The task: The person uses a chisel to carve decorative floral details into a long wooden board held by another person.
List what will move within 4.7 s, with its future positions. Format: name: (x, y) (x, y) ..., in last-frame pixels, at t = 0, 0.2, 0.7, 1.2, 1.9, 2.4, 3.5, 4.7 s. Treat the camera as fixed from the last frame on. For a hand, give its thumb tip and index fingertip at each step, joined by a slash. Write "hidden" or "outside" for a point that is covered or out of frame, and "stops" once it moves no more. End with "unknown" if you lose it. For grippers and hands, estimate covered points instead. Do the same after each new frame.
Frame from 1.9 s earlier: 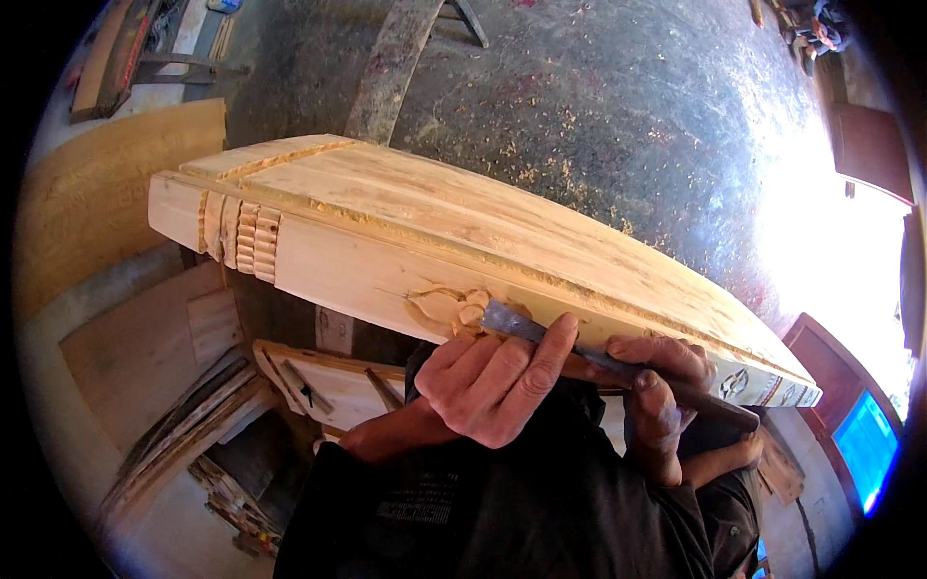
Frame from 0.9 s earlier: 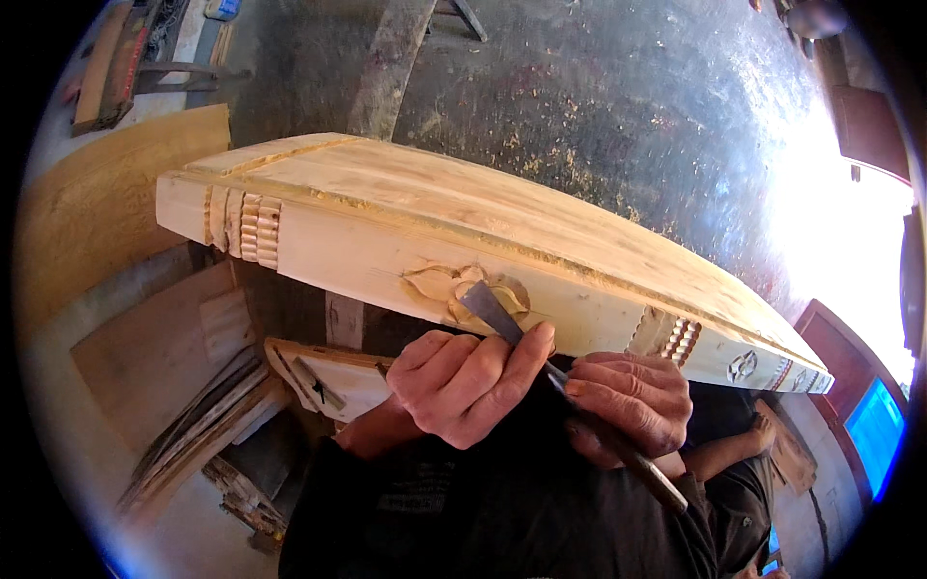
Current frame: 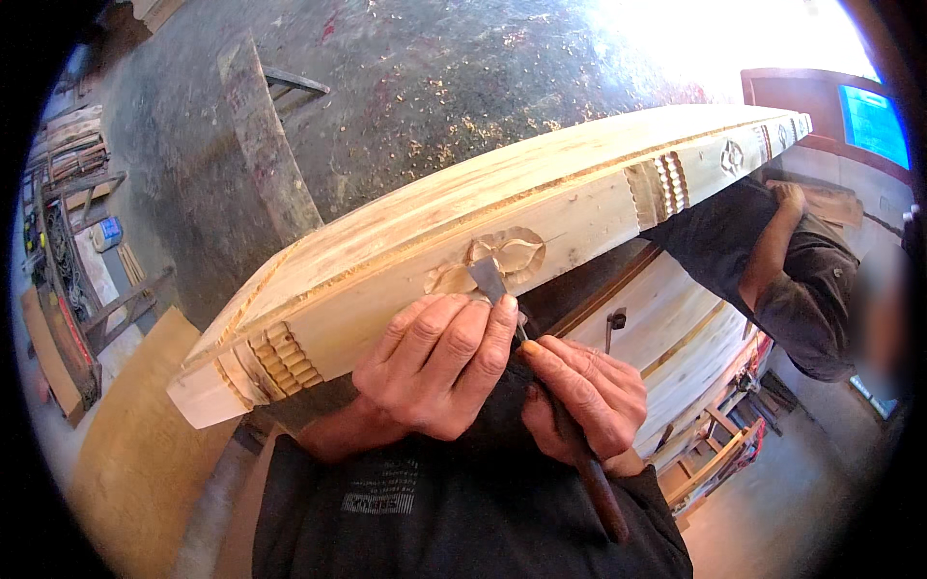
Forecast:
flat chisel with dark wooden handle: (547, 388) (542, 384) (541, 374) (538, 377) (540, 377) (536, 367) (562, 367) (563, 369)
left hand: (492, 335)/(498, 299) (487, 331)/(496, 296) (489, 322)/(498, 289) stops
right hand: (532, 377)/(534, 345) (525, 373)/(530, 340) (523, 367)/(530, 332) (523, 364)/(530, 328) (526, 361)/(531, 329) (522, 354)/(528, 321) (541, 364)/(539, 327) (548, 357)/(541, 320)

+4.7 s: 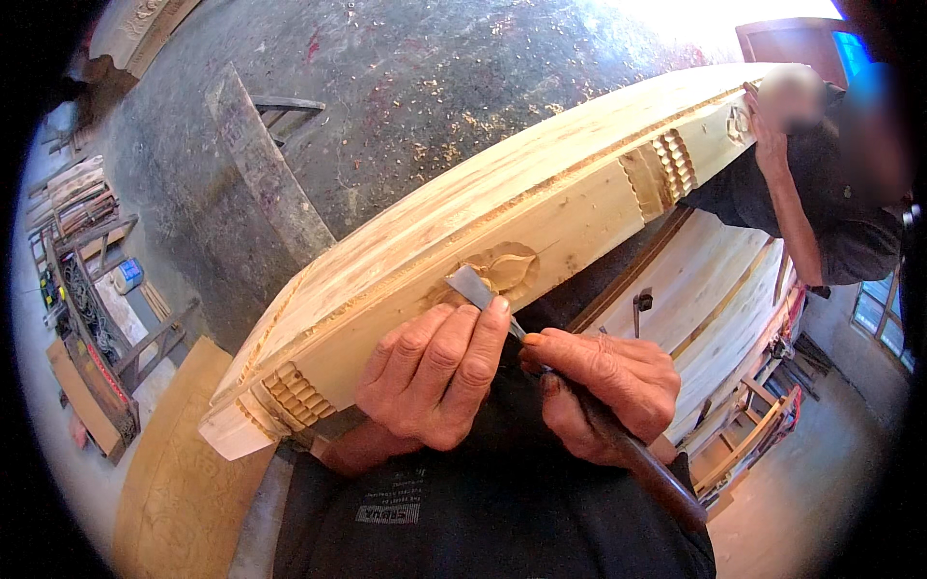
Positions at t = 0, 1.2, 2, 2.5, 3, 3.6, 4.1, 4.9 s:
flat chisel with dark wooden handle: (568, 384) (623, 349) (670, 250) (653, 252) (646, 263) (637, 297) (619, 280) (614, 273)
left hand: (483, 342)/(493, 299) (519, 387)/(515, 363) (468, 350)/(458, 342) (522, 328)/(521, 314) (548, 314)/(551, 297) (549, 313)/(548, 295) (528, 312)/(537, 264) (526, 302)/(531, 255)
right hand: (553, 371)/(539, 337) (614, 348)/(603, 320) (648, 238)/(635, 210) (623, 258)/(620, 240) (644, 262)/(611, 241) (632, 302)/(607, 287) (629, 277)/(595, 261) (614, 278)/(590, 260)

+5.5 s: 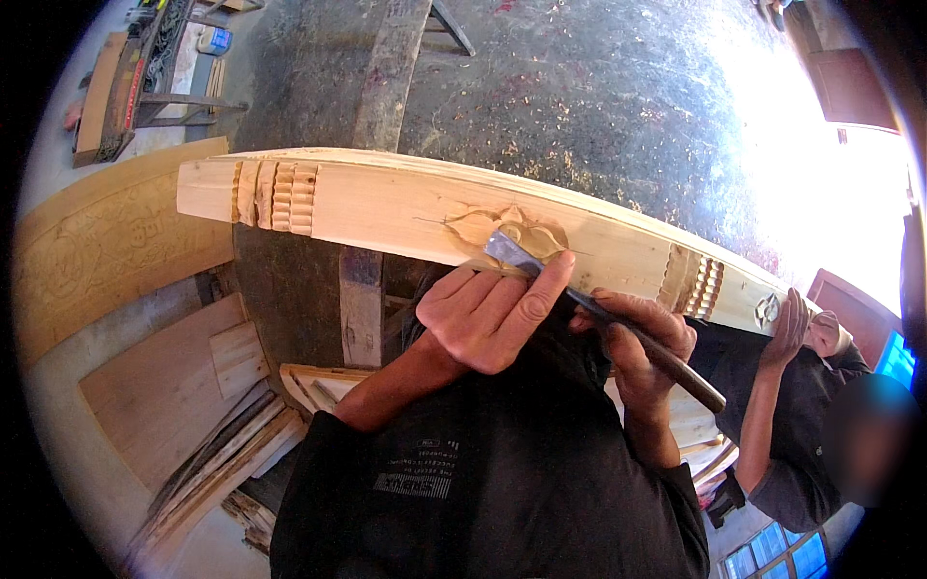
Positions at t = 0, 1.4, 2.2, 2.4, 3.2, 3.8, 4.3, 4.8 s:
flat chisel with dark wooden handle: (608, 318) (600, 322) (598, 330) (596, 325) (601, 336) (595, 335) (586, 326) (620, 346)
left hand: (521, 290)/(562, 246) (521, 294)/(562, 250) (524, 298)/(563, 258) (521, 295)/(560, 252) (525, 304)/(562, 263) (515, 303)/(550, 266) (514, 296)/(539, 257) (483, 321)/(506, 295)
right hand: (603, 325)/(595, 295) (592, 328)/(588, 298) (594, 333)/(590, 303) (586, 333)/(586, 298) (592, 337)/(590, 307) (588, 340)/(583, 309) (577, 334)/(572, 301) (647, 360)/(613, 332)

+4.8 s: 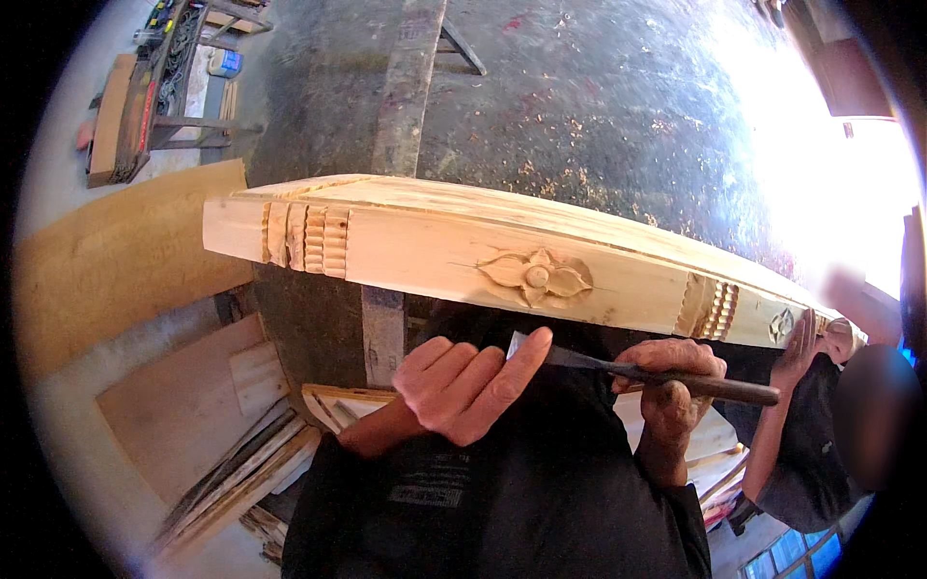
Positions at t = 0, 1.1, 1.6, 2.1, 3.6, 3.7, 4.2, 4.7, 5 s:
flat chisel with dark wooden handle: (642, 375) (438, 318) (352, 273) (362, 210) (366, 214) (368, 211) (371, 210) (376, 245) (577, 414)
left hand: (514, 354)/(537, 332) (378, 352)/(450, 245) (383, 279)/(435, 190) (359, 248)/(445, 171) (322, 243)/(425, 147) (324, 249)/(426, 153) (323, 265)/(428, 163) (326, 301)/(435, 199) (334, 360)/(439, 306)
right hand: (666, 387)/(635, 361) (395, 317)/(442, 301) (321, 315)/(367, 266) (300, 215)/(336, 188) (301, 213)/(348, 216) (306, 211)/(353, 213) (312, 205)/(352, 206) (316, 214)/(380, 238) (587, 365)/(577, 391)

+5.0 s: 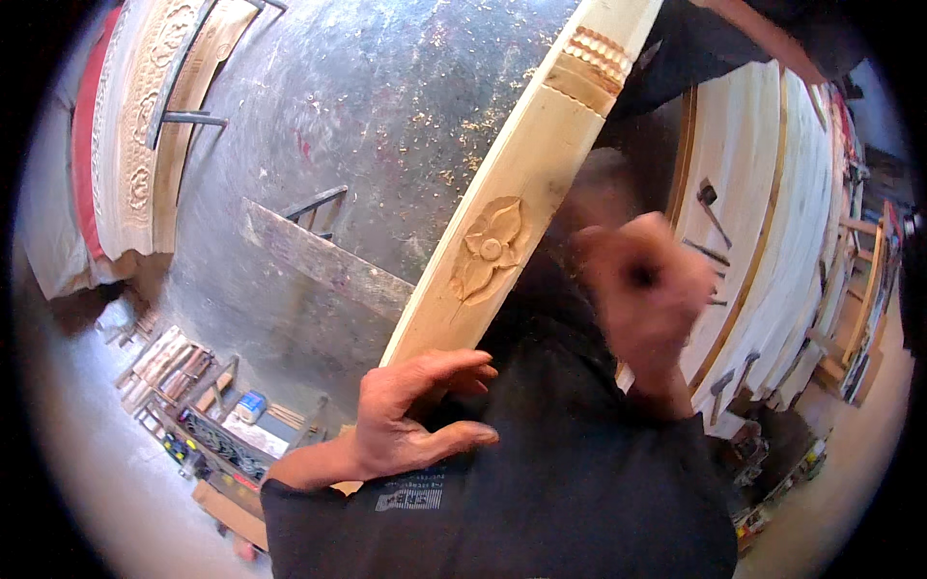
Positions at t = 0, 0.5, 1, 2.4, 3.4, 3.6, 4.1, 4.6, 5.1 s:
flat chisel with dark wooden handle: (634, 263) (552, 293) (683, 349) (635, 307) (638, 311) (635, 310) (633, 312) stops
left hand: (485, 451)/(478, 351) (477, 450)/(473, 320) (546, 393)/(564, 371) (519, 325)/(575, 269) (520, 325)/(559, 275) stops
right hand: (588, 235)/(612, 254) (508, 290)/(545, 285) (760, 413)/(675, 312) (626, 308)/(605, 286) (622, 310)/(596, 291) stops

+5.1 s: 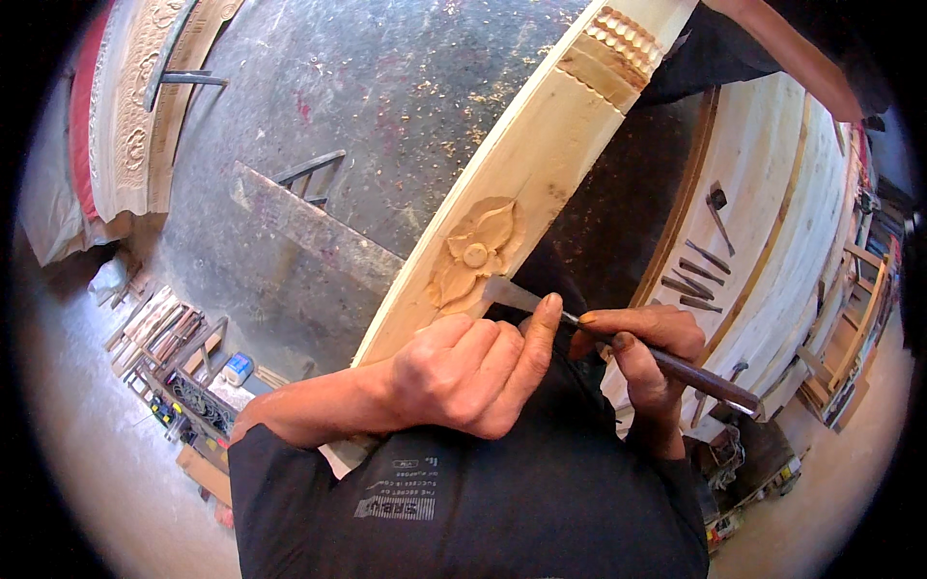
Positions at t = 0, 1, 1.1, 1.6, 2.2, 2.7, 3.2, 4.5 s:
flat chisel with dark wooden handle: (620, 342) (618, 337) (618, 336) (618, 340) (615, 337) (614, 335) (617, 341) (609, 323)
right hand: (612, 336)/(586, 317) (615, 333)/(588, 316) (615, 330)/(588, 314) (614, 333)/(588, 316) (612, 333)/(589, 314) (608, 330)/(583, 314) (613, 337)/(589, 317) (604, 318)/(574, 301)

